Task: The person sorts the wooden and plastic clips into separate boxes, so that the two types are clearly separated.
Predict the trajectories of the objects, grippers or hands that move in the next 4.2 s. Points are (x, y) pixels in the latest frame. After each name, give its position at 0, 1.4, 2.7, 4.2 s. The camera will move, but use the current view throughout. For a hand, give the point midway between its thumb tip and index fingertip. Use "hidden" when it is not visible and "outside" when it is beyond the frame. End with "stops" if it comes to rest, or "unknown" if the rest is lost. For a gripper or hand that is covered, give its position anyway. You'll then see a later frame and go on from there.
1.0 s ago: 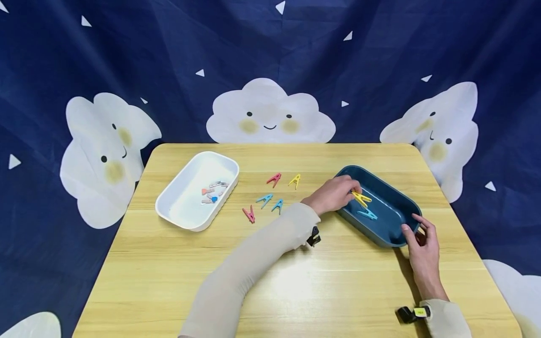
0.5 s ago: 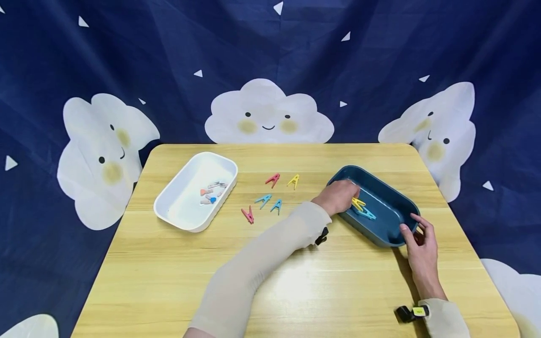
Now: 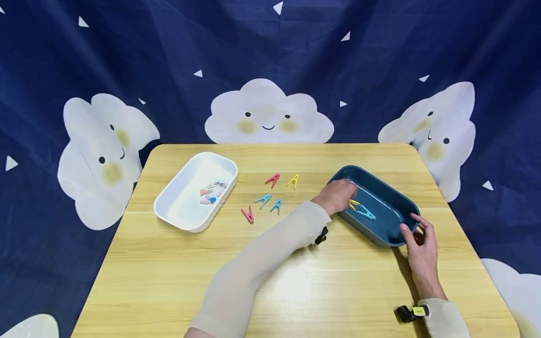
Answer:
gray plastic clip: (309, 236) (309, 236) (309, 236) (369, 208)
left hand: (350, 199) (318, 216) (309, 236) (367, 208)

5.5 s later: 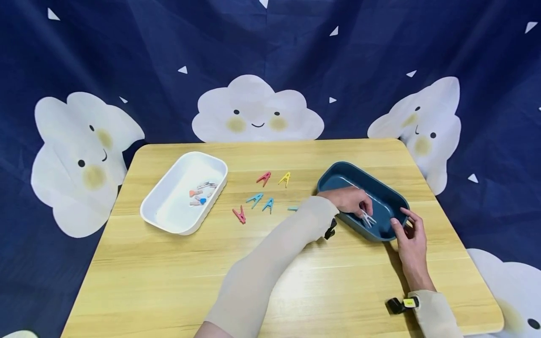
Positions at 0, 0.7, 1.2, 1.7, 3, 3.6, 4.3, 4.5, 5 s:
light blue plastic clip: (293, 209) (293, 209) (293, 209) (293, 209) (297, 211) (304, 202) (332, 191) (342, 192) (363, 195)
left hand: (367, 218) (366, 207) (340, 195) (310, 196) (296, 214) (301, 205) (329, 194) (340, 194) (360, 197)

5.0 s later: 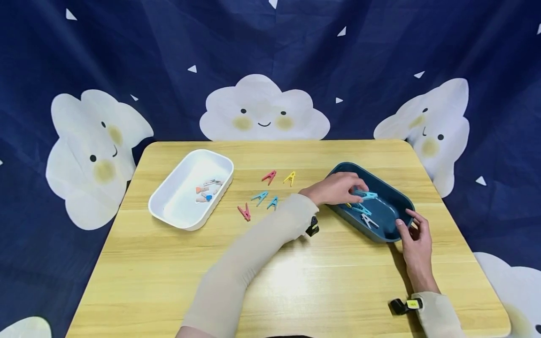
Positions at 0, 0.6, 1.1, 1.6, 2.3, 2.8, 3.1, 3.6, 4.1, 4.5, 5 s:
left hand: (365, 198) (367, 199) (363, 199) (362, 195) (331, 196) (302, 198) (283, 197) (256, 200) (244, 205) (240, 209) (243, 213)

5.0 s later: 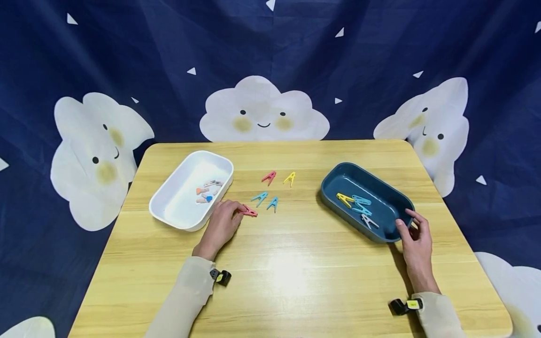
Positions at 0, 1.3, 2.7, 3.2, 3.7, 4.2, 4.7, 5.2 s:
red plastic clip: (249, 212) (312, 182) (361, 183) (361, 191) (356, 193) stops
left hand: (243, 214) (308, 183) (355, 181) (356, 188) (354, 188) (351, 185) (328, 184) (289, 192)

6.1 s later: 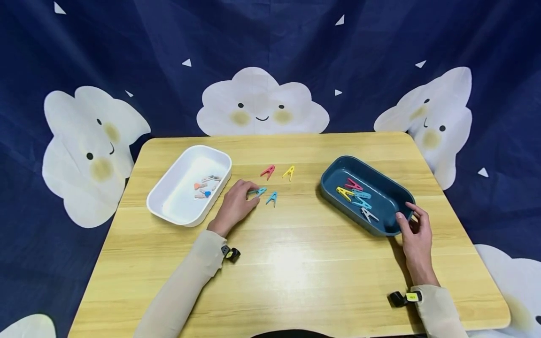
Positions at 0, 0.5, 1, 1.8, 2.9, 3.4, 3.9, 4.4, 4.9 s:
turquoise plastic clip: (259, 192) (257, 191) (262, 187) (310, 175) (357, 194) (354, 203) (351, 203) stops
left hand: (257, 194) (252, 194) (258, 189) (307, 178) (355, 194) (355, 202) (356, 198) (345, 192) (318, 188)

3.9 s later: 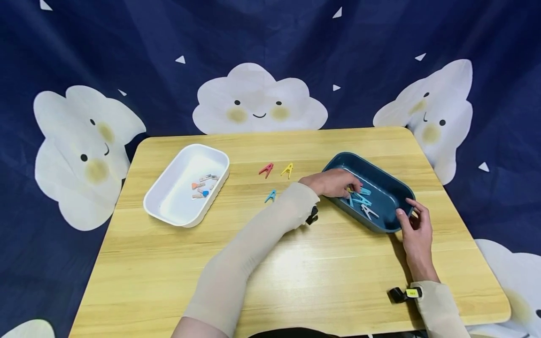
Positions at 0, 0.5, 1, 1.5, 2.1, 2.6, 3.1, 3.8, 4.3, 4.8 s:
blue plastic clip: (271, 195) hidden hidden hidden (271, 196) (271, 197) (278, 194) (323, 178) (356, 182) (370, 187)
left hand: (355, 196) (345, 190) (317, 186) (285, 187) (268, 196) (263, 199) (269, 193) (315, 177) (348, 179) (361, 183)

